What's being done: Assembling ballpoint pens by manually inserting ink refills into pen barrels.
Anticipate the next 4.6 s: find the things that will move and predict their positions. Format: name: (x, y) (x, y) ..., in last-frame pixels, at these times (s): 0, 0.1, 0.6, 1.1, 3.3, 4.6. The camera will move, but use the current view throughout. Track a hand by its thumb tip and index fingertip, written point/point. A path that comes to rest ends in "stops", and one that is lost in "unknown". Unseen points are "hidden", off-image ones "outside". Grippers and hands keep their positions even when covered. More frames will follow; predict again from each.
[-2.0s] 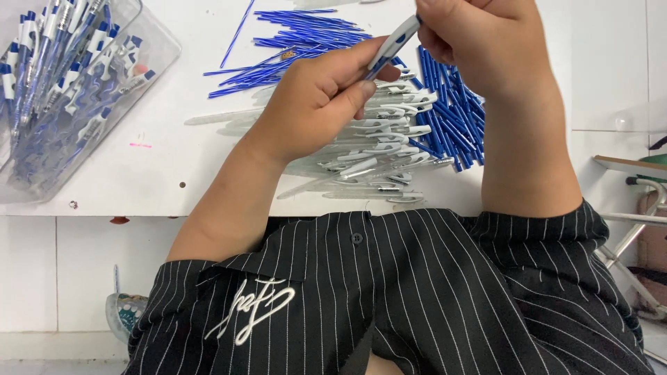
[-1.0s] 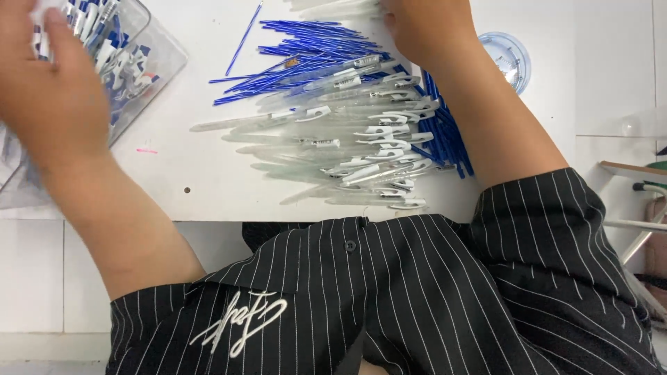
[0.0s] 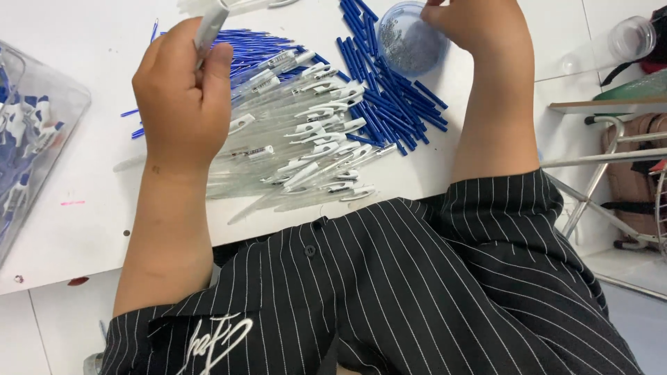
clear pen barrel with white clip: (203, 44) (208, 43) (244, 58) (276, 80) (211, 47) (236, 53)
left hand: (222, 45)/(218, 30) (228, 48)/(221, 34) (257, 72)/(262, 56) (288, 96)/(288, 78) (227, 57)/(222, 20) (246, 64)/(245, 51)
right hand: (430, 16)/(430, 13) (424, 25)/(420, 22) outside (309, 22)/(315, 25) (310, 6)/(336, 12) (338, 48)/(350, 50)

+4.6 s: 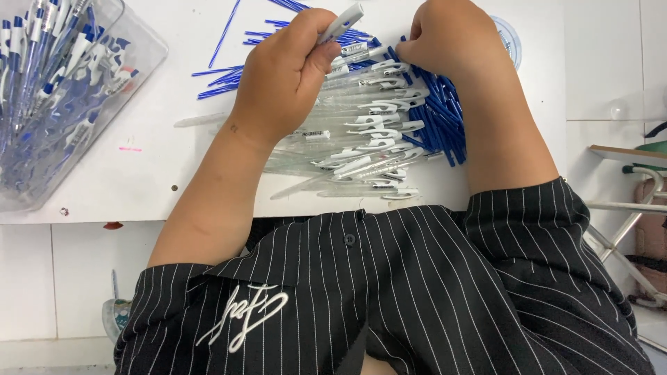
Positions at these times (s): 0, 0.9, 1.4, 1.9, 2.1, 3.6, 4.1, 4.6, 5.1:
clear pen barrel with white clip: (331, 32) (340, 39) (340, 41) (338, 39) (344, 42) (73, 13) hidden hidden hidden
left hand: (332, 45)/(334, 33) (341, 55)/(351, 40) (340, 57)/(347, 46) (342, 57)/(346, 41) (339, 63)/(351, 61) (105, 9)/(76, 2) (267, 19)/outside (321, 35)/outside (314, 31)/(319, 26)

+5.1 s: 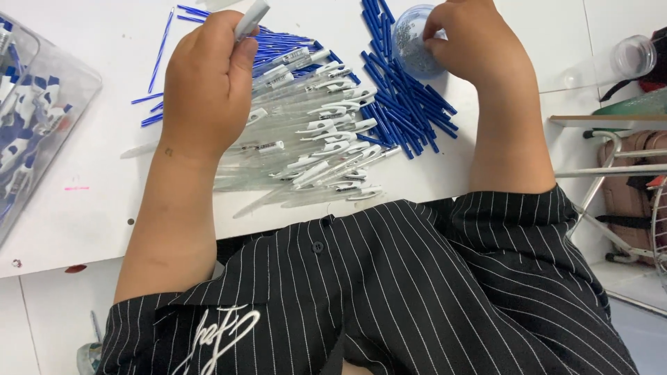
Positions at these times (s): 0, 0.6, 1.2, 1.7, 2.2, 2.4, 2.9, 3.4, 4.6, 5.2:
clear pen barrel with white clip: (245, 27) (245, 33) (272, 47) (265, 45) (227, 20) (232, 22) (240, 28) (248, 38) (267, 44) (279, 55)
blue plastic pen plunger: hidden hidden hidden hidden hidden hidden hidden hidden (339, 18) (317, 9)
left hand: (247, 41)/(251, 35) (249, 45)/(256, 36) (275, 59)/(281, 49) (266, 58)/(272, 46) (232, 36)/(241, 14) (236, 36)/(246, 23) (247, 44)/(258, 29) (256, 49)/(264, 33) (274, 57)/(281, 46) (284, 70)/(291, 63)
right hand: (431, 41)/(429, 41) (436, 39)/(425, 31) (347, 21)/(341, 14) (282, 15)/(306, 17) (280, 25)/(292, 36) (286, 26)/(291, 34) unknown

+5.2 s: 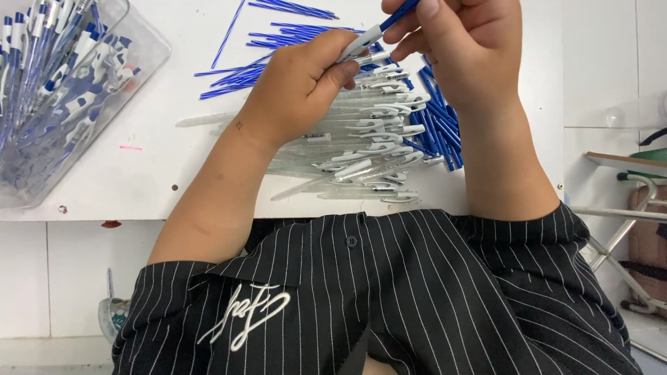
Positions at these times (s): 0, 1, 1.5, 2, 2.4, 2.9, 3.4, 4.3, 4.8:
clear pen barrel with white clip: (350, 51) (359, 57) (169, 21) (32, 28) hidden hidden hidden hidden hidden
clear pen barrel with white clip: hidden hidden hidden hidden hidden (322, 66) (332, 46) (345, 51) (341, 50)
small metal spring: hidden hidden hidden hidden hidden hidden hidden (455, 7) (377, 29)
left hand: (352, 66)/(359, 60) (354, 80)/(375, 66) outside (35, 34)/(21, 0) (85, 22)/outside (316, 76)/(329, 55) (314, 57)/(330, 37) (334, 63)/(348, 50) (323, 59)/(348, 45)
right hand: (425, 1)/outside (401, 12)/(391, 16) outside outside/(382, 10) (366, 6)/(364, 3) (365, 60)/(362, 56) (474, 28)/(471, 21) (456, 19)/(459, 8) (396, 17)/(381, 25)

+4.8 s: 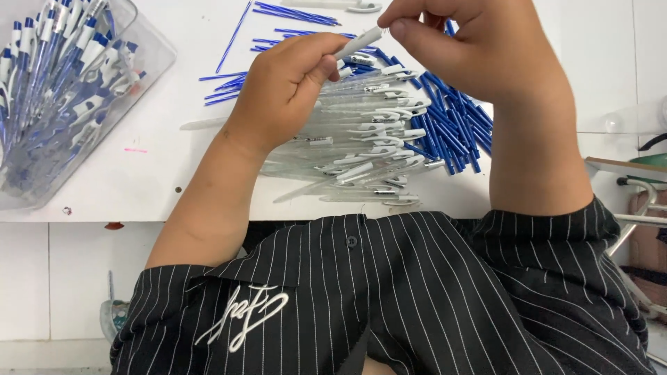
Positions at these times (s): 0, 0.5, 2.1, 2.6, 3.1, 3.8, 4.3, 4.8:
clear pen barrel with white clip: (346, 50) (317, 26) (327, 35) (321, 36) (325, 38) (342, 56) stops
blue plastic pen plunger: hidden hidden hidden hidden (429, 59) (413, 42) (396, 22) (384, 23)
left hand: (328, 59)/(353, 45) (304, 35)/(327, 24) (326, 54)/(341, 33) (324, 51)/(337, 40) (327, 54)/(337, 42) (340, 73)/(353, 56) (344, 80)/(354, 67) (345, 75)/(357, 64)
right hand: (401, 18)/(386, 25) outside/(352, 26) unknown

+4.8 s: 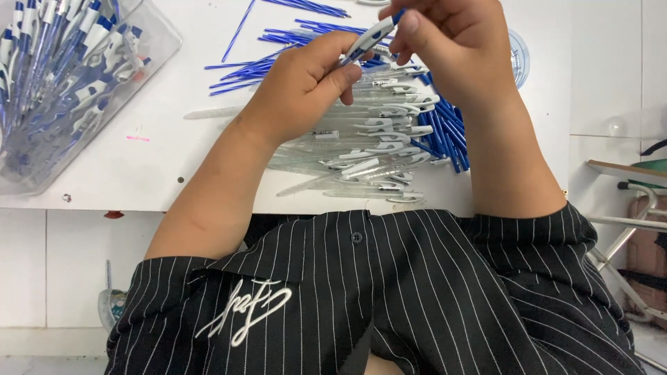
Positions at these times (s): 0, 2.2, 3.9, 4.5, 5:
clear pen barrel with white clip: (357, 51) (74, 5) hidden hidden hidden
clear pen barrel with white clip: hidden hidden (349, 24) (362, 39) (363, 45)
left hand: (355, 70)/(367, 59) outside (336, 41)/(346, 37) (349, 51)/(347, 55) (357, 57)/(355, 52)
right hand: (402, 16)/(392, 16) (462, 36)/(460, 29) unknown

